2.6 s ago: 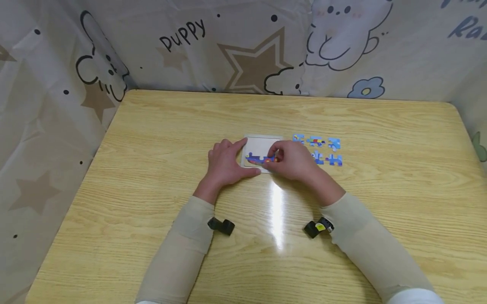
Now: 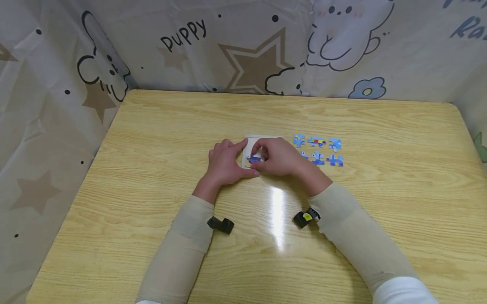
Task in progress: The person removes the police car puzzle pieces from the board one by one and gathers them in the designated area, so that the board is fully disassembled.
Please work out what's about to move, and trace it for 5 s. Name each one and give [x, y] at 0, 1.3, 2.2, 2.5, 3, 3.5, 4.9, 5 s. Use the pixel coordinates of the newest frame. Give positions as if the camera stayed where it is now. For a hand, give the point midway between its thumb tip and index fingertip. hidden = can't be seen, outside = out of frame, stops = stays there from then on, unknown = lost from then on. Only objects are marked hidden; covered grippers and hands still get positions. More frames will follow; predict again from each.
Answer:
blue corner puzzle piece: [254, 160] [263, 158] [292, 169] [297, 173] [300, 177] stops
right hand: [252, 159] [262, 161] [290, 171] [296, 174] [298, 180] [290, 167] [265, 163] [265, 164]

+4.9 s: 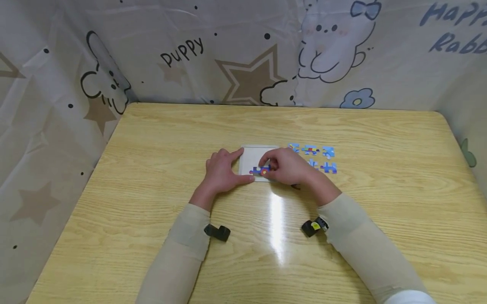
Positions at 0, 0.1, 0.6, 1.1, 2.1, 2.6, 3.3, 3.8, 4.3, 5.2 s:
blue edge puzzle piece with red wheel: [260, 171] [260, 172] [260, 172] [262, 169] [268, 169] [267, 169] [269, 170] [268, 171] [270, 173] [312, 182]
right hand: [261, 171] [261, 171] [262, 171] [264, 170] [269, 175] [269, 175] [272, 174] [271, 173] [273, 176] [314, 183]

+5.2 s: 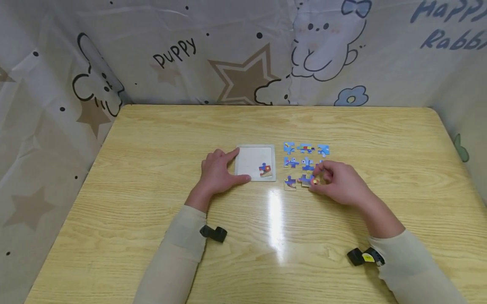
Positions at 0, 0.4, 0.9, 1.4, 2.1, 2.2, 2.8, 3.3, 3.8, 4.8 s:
corner puzzle piece with red wheel: [265, 170] [265, 170] [265, 170] [265, 169] [262, 168] [261, 168] [261, 168] [260, 167] [262, 165] [309, 169]
right hand: [309, 182] [309, 181] [284, 172] [268, 170] [265, 167] [264, 168] [263, 169] [262, 168] [264, 167] [309, 172]

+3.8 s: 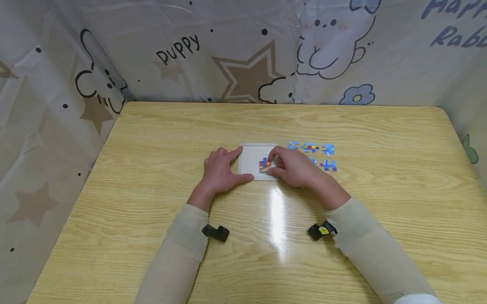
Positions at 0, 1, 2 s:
corner puzzle piece with red wheel: [266, 165] [313, 169] hidden
right hand: [268, 166] [313, 172] unknown

